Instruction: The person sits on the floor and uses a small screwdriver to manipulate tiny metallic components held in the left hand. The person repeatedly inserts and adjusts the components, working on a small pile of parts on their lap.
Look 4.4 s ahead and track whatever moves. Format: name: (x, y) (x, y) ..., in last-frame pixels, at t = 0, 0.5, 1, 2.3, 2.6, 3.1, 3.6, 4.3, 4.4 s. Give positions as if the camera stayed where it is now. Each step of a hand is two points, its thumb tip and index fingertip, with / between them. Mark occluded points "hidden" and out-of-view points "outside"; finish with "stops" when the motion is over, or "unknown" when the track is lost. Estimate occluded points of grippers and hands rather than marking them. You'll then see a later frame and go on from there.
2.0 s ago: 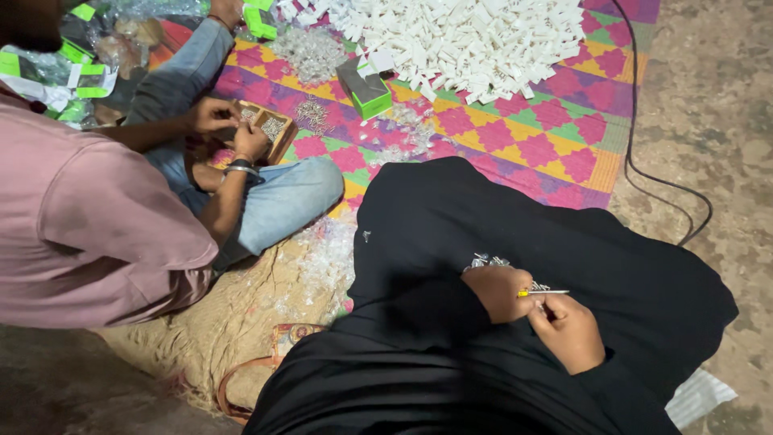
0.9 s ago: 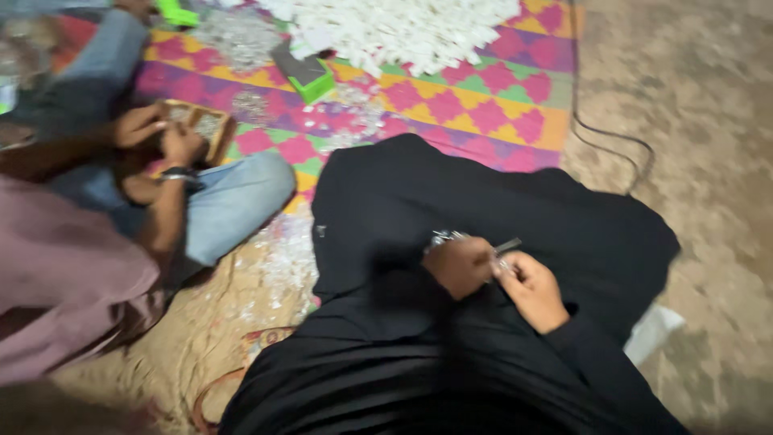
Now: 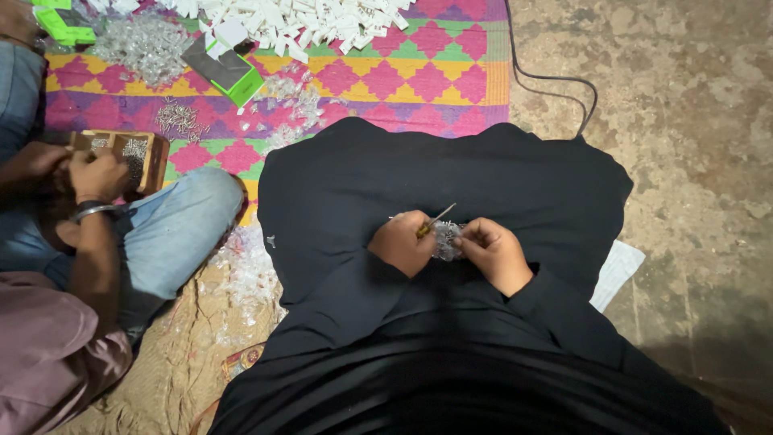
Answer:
small yellow-handled screwdriver: (432, 222) (455, 238) hidden (435, 222) (437, 222) (452, 234) (452, 232) (452, 230) (458, 228)
small clear plastic component: hidden hidden hidden (453, 229) (456, 228) (453, 227) (469, 219) stops
left hand: (432, 231)/(428, 224) (450, 246)/(449, 239) (256, 212)/(243, 197) (450, 236)/(448, 228) (452, 232)/(448, 228) (449, 238)/(443, 235) (446, 240)/(451, 230) (449, 239)/(447, 233) (453, 236)/(447, 225)
right hand: (457, 240)/(459, 239) (462, 243)/(454, 241) (450, 292)/(427, 275) (462, 233)/(456, 232) (458, 233)/(452, 233) (458, 241)/(452, 243) (479, 217)/(470, 220) (461, 225)/(460, 210) (464, 224)/(459, 217)

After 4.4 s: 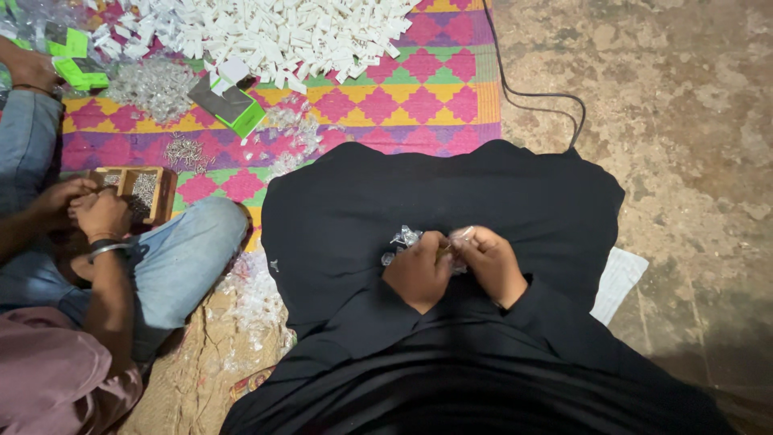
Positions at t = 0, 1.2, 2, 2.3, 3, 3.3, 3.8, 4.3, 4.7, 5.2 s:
small yellow-handled screwdriver: (452, 245) (441, 251) (440, 247) (420, 231) (438, 249) (426, 228) (273, 222) (427, 231) (417, 227) (427, 235)
small clear plastic component: (458, 238) hidden (447, 250) (450, 259) (447, 257) (445, 244) hidden hidden hidden hidden
left hand: (448, 253)/(442, 243) (444, 259)/(438, 256) (443, 255)/(439, 253) (412, 238)/(405, 231) (438, 255)/(438, 250) (432, 242)/(433, 245) (276, 233)/(263, 230) (413, 234)/(415, 232) (430, 238)/(427, 240) (434, 245)/(437, 244)
right hand: (458, 241)/(453, 234) (446, 267)/(442, 260) (450, 258)/(444, 261) (446, 270)/(451, 273) (449, 257)/(445, 250) (452, 254)/(452, 255) (446, 331)/(415, 310) (438, 341)/(401, 322) (437, 311)/(413, 301) (448, 247)/(445, 248)

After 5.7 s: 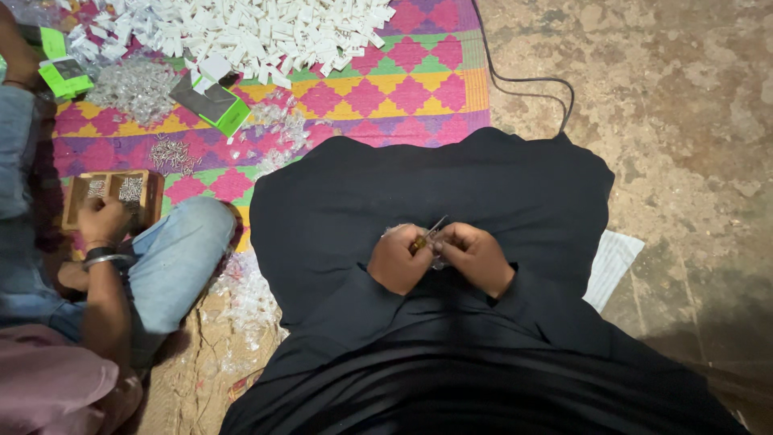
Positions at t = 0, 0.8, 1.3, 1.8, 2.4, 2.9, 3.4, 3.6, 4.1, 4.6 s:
small clear plastic component: (436, 244) (454, 222) (450, 226) (443, 234) (438, 242) (435, 248) (438, 244) (440, 246) (443, 249) (439, 244)
left hand: (428, 245)/(426, 240) (435, 246)/(444, 229) (430, 248)/(438, 235) (434, 244)/(433, 233) (425, 239)/(421, 238) (429, 247)/(424, 236) (430, 245)/(429, 242) (426, 243)/(426, 238) (413, 237)/(410, 235) (418, 243)/(415, 240)
right hand: (440, 246)/(435, 243) (460, 222)/(452, 222) (453, 227)/(451, 226) (444, 230)/(447, 206) (440, 243)/(443, 251) (437, 263)/(435, 262) (441, 244)/(437, 247) (441, 249)/(438, 252) (441, 255)/(445, 257) (440, 245)/(441, 244)

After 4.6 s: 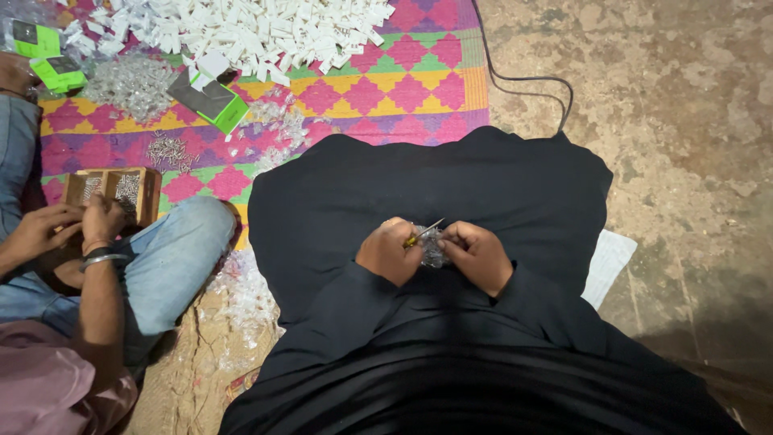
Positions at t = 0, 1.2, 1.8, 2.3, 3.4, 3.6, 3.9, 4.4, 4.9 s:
small yellow-handled screwdriver: (419, 236) (416, 236) (417, 228) (426, 229) (429, 232) (429, 231) (439, 240) (437, 242) (438, 235)
small clear plastic component: hidden hidden hidden (442, 239) (442, 240) (457, 222) (461, 220) (449, 229) (444, 235)
left hand: (418, 241)/(416, 239) (415, 246)/(411, 242) (430, 233)/(428, 232) (434, 239)/(436, 239) (431, 236)/(427, 234) (432, 242)/(432, 228) (435, 247)/(443, 236) (434, 248)/(436, 237) (433, 241)/(430, 237)
right hand: (441, 243)/(441, 242) (430, 329)/(401, 320) (447, 240)/(448, 225) (447, 237)/(444, 240) (441, 243)/(440, 245) (461, 221)/(458, 231) (466, 219)/(460, 228) (449, 231)/(450, 233) (445, 235)/(443, 242)

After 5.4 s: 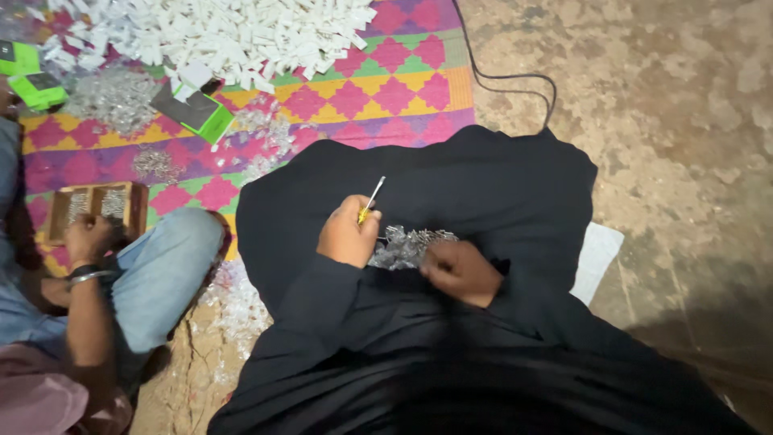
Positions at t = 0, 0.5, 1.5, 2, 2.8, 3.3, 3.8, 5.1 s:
small yellow-handled screwdriver: (368, 205) (417, 228) (410, 233) (428, 248) (371, 233) (394, 220) (404, 226) (410, 230)
small clear plastic component: hidden hidden hidden hidden hidden hidden (422, 236) (435, 245)
left hand: (377, 211)/(369, 206) (426, 240)/(423, 241) (410, 242)/(406, 237) (430, 253)/(431, 254) (371, 249)/(363, 243) (392, 231)/(388, 228) (417, 234)/(414, 240) (420, 237)/(419, 238)
right hand: (428, 269)/(430, 275) (435, 249)/(433, 248) (437, 250)/(441, 248) (436, 249)/(426, 253) (427, 321)/(397, 304) (424, 301)/(406, 288) (439, 239)/(429, 238) (435, 246)/(433, 247)

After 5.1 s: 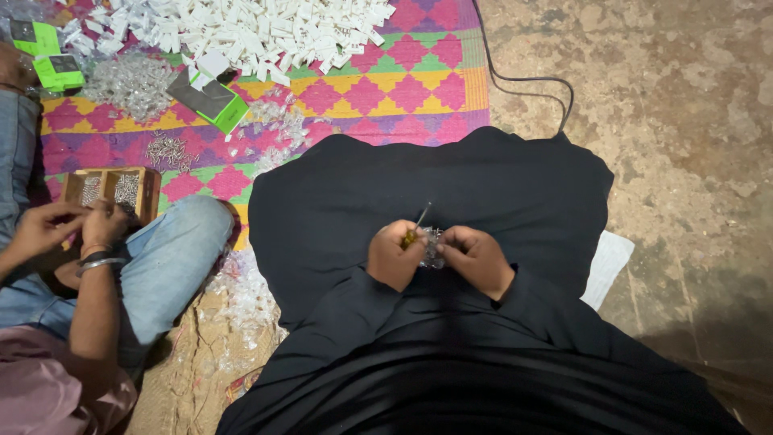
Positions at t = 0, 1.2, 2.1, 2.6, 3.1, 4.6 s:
small yellow-handled screwdriver: (414, 230) (436, 242) (430, 237) (425, 243) (419, 229) (312, 208)
small clear plastic component: (438, 245) (454, 225) (438, 236) (436, 239) (434, 241) hidden
left hand: (424, 237)/(422, 238) (432, 251)/(436, 237) (422, 239)/(418, 234) (430, 249)/(424, 245) (427, 241)/(427, 239) (306, 223)/(301, 221)
right hand: (438, 246)/(436, 247) (461, 223)/(453, 228) (441, 233)/(436, 243) (432, 264)/(431, 259) (440, 242)/(437, 248) (434, 294)/(410, 285)

